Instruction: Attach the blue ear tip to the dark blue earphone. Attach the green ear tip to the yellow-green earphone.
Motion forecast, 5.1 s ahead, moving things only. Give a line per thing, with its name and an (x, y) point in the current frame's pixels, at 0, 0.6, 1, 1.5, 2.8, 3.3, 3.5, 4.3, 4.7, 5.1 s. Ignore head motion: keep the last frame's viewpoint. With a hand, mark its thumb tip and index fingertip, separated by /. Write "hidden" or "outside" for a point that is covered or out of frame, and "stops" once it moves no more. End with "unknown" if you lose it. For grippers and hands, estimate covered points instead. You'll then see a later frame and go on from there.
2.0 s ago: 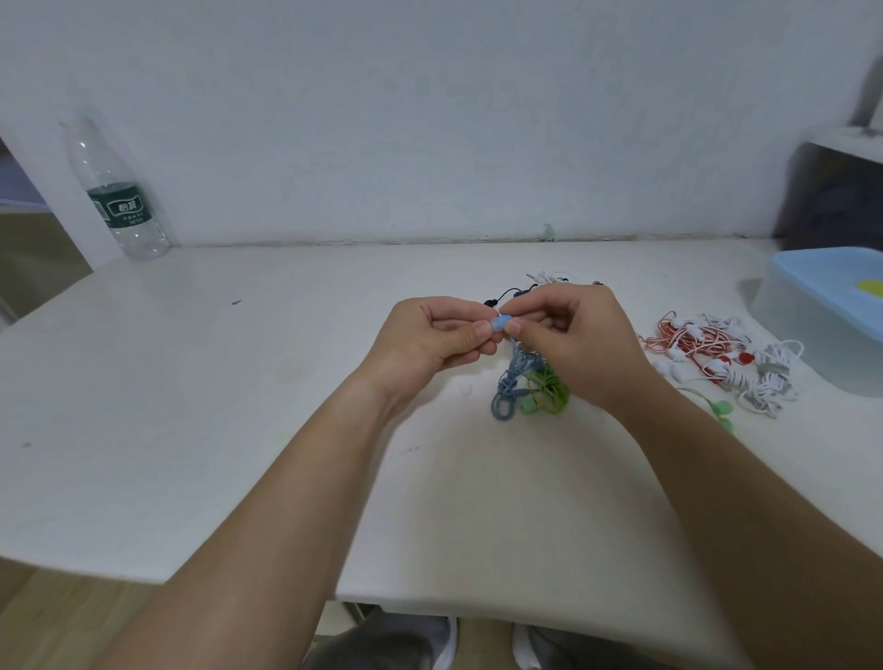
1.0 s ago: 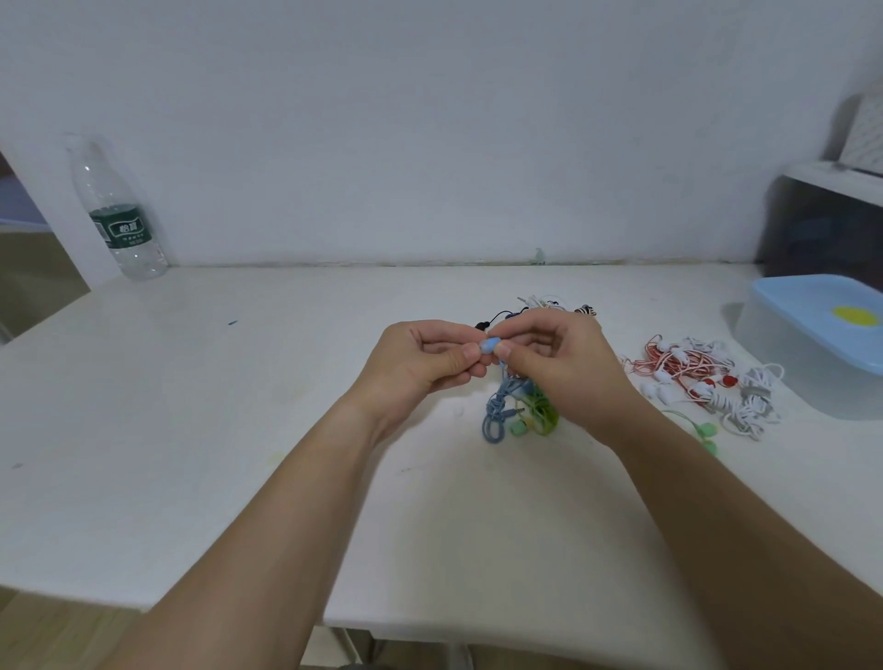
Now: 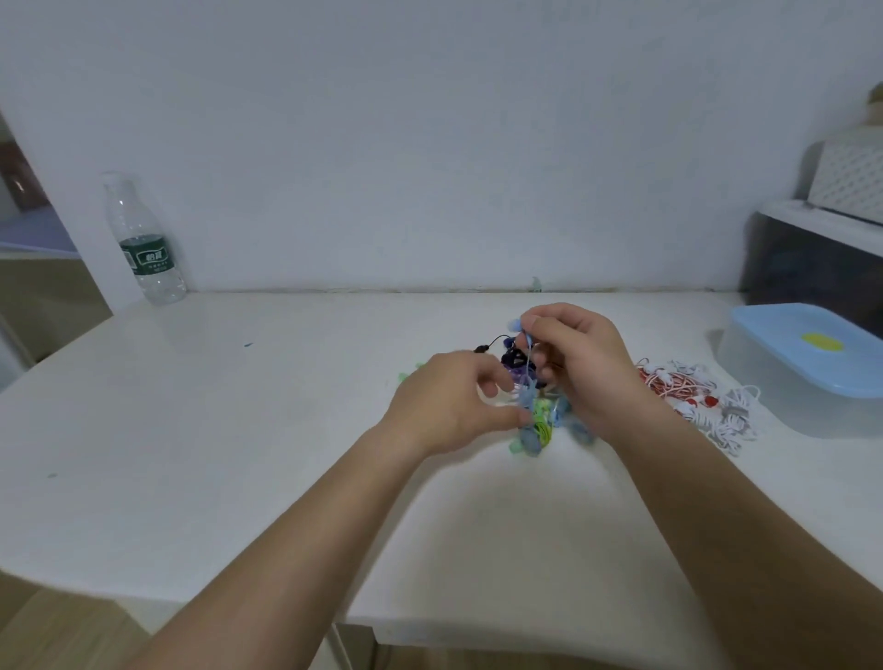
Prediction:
dark blue earphone: (528, 407) (538, 350) (555, 347) hidden (567, 373) (567, 373) hidden hidden hidden hidden
yellow-green earphone: (669, 445) (669, 445) (669, 445) (669, 445) (518, 442) (514, 490) (509, 474) (491, 419) stops
green ear tip: hidden hidden (409, 375) (409, 375) hidden hidden hidden hidden hidden (479, 352)
left hand: (528, 412)/(509, 391) (530, 369)/(521, 359) (549, 363)/(536, 363) (602, 417)/(599, 400) (472, 449)/(467, 429) (488, 432)/(481, 407) (462, 409)/(460, 387) (414, 364)/(419, 368) (470, 333)/(466, 324) (485, 361)/(483, 346)
right hand: (521, 324)/(516, 327) (580, 289)/(555, 268) (568, 325)/(574, 320) (654, 401)/(638, 393) (511, 465)/(519, 434) (490, 410)/(481, 414) (488, 395)/(483, 404) (489, 348)/(486, 357) (502, 356)/(489, 351) (507, 357)/(500, 352)

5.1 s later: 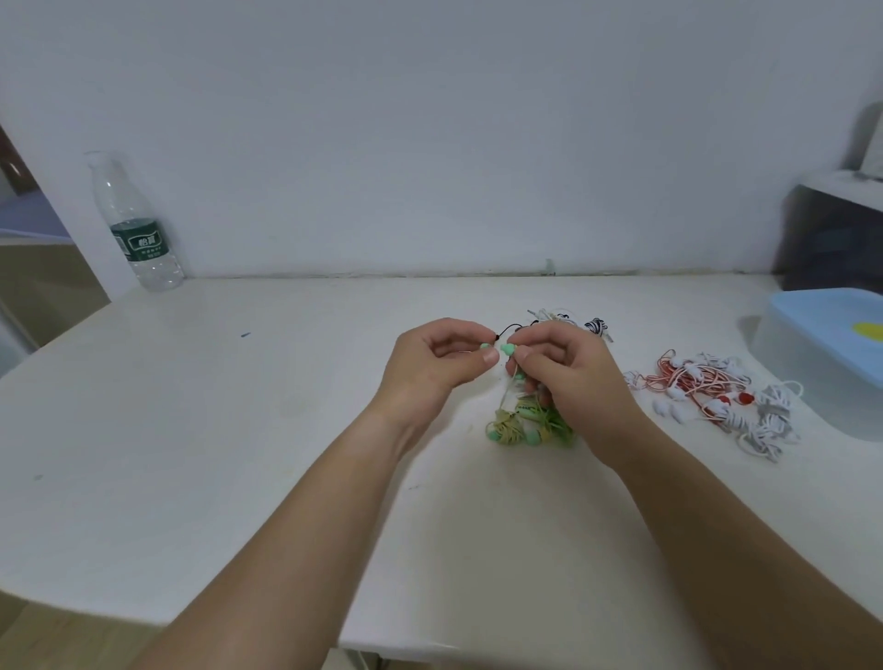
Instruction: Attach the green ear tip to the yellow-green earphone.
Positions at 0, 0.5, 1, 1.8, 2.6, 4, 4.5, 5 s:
green ear tip: (487, 348) (491, 350) (496, 352) (497, 362) (498, 358) (500, 357) (500, 354) (507, 344)
left hand: (495, 358)/(491, 341) (483, 360)/(492, 342) (486, 363)/(494, 345) (490, 371)/(493, 356) (490, 368)/(493, 352) (491, 367)/(494, 353) (490, 359)/(500, 349) (465, 333)/(470, 336)

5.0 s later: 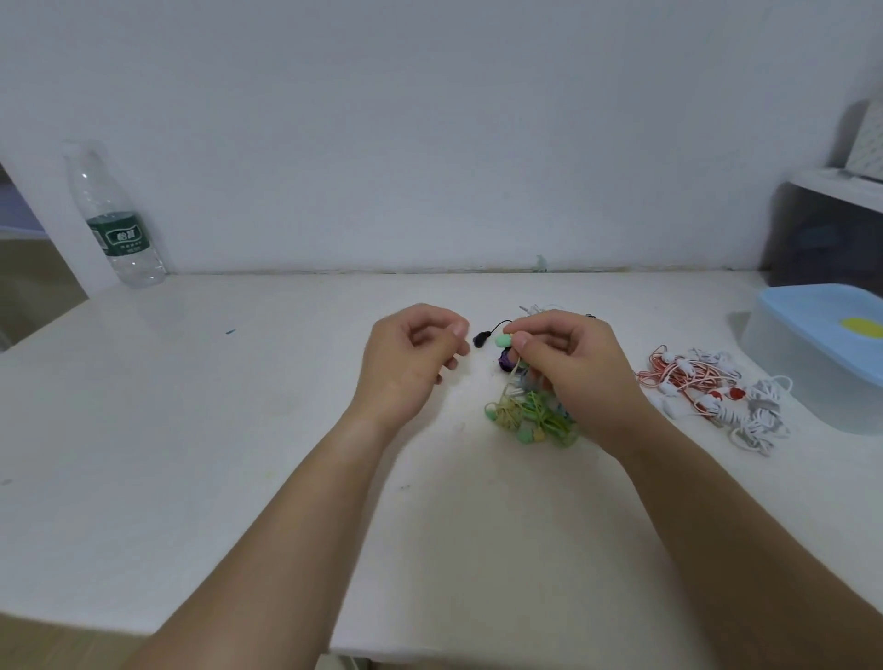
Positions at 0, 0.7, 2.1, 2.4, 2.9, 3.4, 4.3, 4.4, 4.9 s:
yellow-green earphone: (505, 409) (516, 410) (509, 403) (513, 402) (514, 404) (519, 408) stops
green ear tip: (501, 340) (508, 342) (519, 339) (563, 386) stops
left hand: (458, 328)/(463, 331) (395, 370)/(406, 368) (495, 348)/(506, 328) (499, 351)/(508, 334) (495, 349)/(498, 338) (492, 355)/(494, 337) stops
right hand: (519, 338)/(507, 334) (525, 336)/(511, 334) (508, 352)/(501, 336) (514, 340)/(500, 343) (517, 343)/(509, 335) stops

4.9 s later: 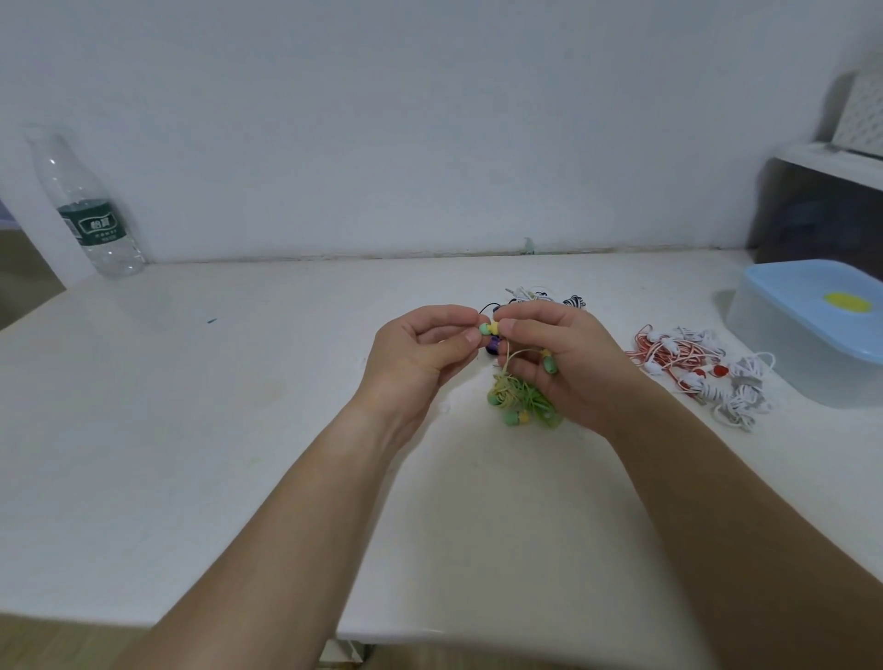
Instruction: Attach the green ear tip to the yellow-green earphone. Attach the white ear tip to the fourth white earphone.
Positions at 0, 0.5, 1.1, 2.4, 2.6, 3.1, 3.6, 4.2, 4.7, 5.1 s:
yellow-green earphone: (504, 390) (505, 392) (509, 399) (510, 422) (510, 419) (510, 412) stops
white earphone: hidden hidden hidden hidden hidden hidden (688, 335) (490, 461) (506, 465) (511, 457)
left hand: (478, 339)/(478, 321) (480, 337)/(480, 322) (482, 347)/(483, 329) (532, 378)/(540, 355) (561, 400)/(587, 389) (657, 380)/(672, 349) (677, 363)/(653, 307) (465, 462)/(470, 449) (460, 443)/(480, 428) (480, 462)/(479, 433)
right hand: (498, 330)/(492, 321) (502, 331)/(491, 321) (504, 342)/(492, 333) (540, 310)/(537, 321) (645, 307)/(630, 312) (722, 417)/(735, 409) (697, 332)/(696, 331) (491, 497)/(502, 457) (453, 423)/(480, 426) (479, 407)/(489, 414)

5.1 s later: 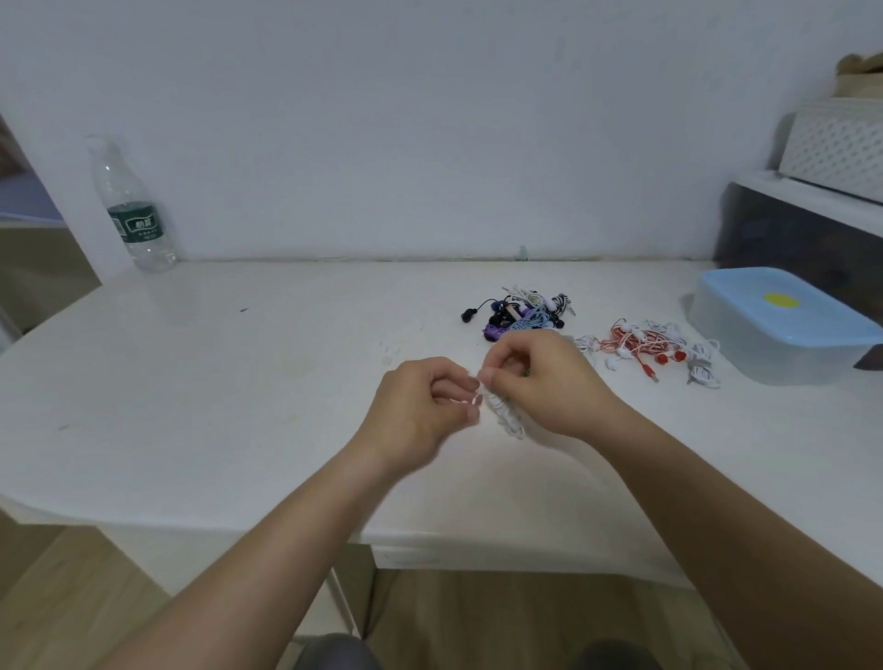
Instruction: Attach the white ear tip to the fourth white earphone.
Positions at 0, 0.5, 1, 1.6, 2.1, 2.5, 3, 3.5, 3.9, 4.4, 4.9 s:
white earphone: (504, 412) (499, 394) (494, 383) (487, 368) (475, 368) stops
white ear tip: hidden hidden hidden (456, 323) (460, 330) (464, 335) (465, 332) (469, 333) (471, 338) stops
left hand: (479, 416)/(479, 393) (400, 375)/(420, 367) (446, 370)/(455, 373) (453, 324)/(456, 318) (462, 337)/(456, 314) (460, 341)/(456, 317) (458, 340)/(458, 313) (465, 342)/(462, 319) (466, 348)/(463, 325) stops
right hand: (479, 372)/(487, 378) (496, 358)/(492, 338) (487, 350)/(476, 339) (483, 326)/(478, 318) (481, 326)/(472, 318) (481, 330)/(479, 323) (479, 331)/(480, 326) (482, 333)/(477, 329) (481, 337)/(478, 336) (484, 343)/(480, 339) (482, 344)/(478, 340)

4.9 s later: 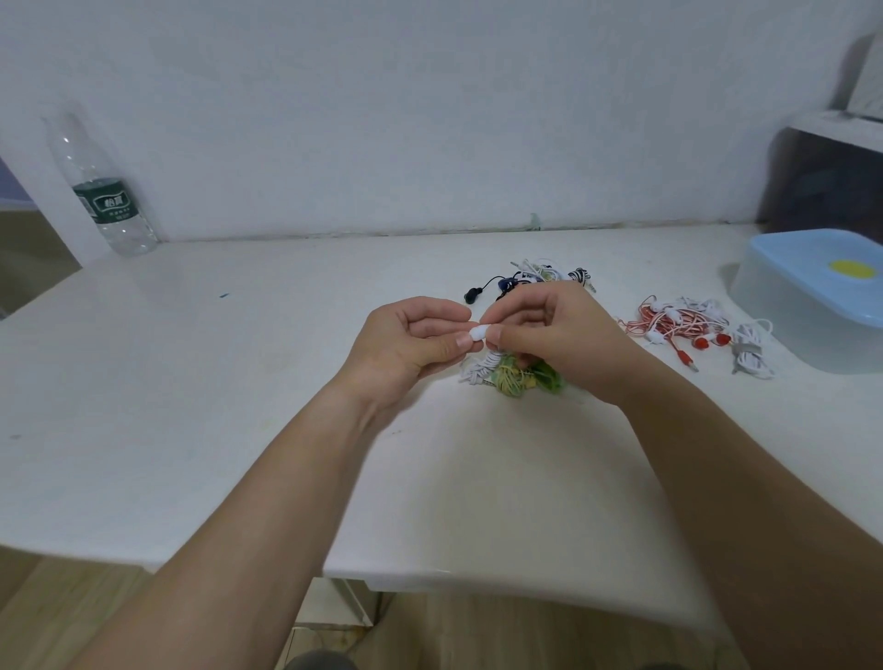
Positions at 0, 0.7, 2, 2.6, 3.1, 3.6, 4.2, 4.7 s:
white earphone: (481, 367) (486, 324) (477, 374) (491, 362) (490, 370) (484, 372) stops
white ear tip: (477, 333) (515, 265) hidden (509, 373) stops
left hand: (469, 345)/(467, 319) (460, 315)/(496, 316) (468, 335)/(472, 319) (380, 334)/(387, 337) (399, 329)/(404, 328) (455, 326)/(454, 310) stops
right hand: (487, 333)/(482, 328) (518, 274)/(510, 269) (476, 323)/(482, 325) (489, 295)/(486, 305) (477, 307)/(477, 318) (483, 321)/(468, 316) stops

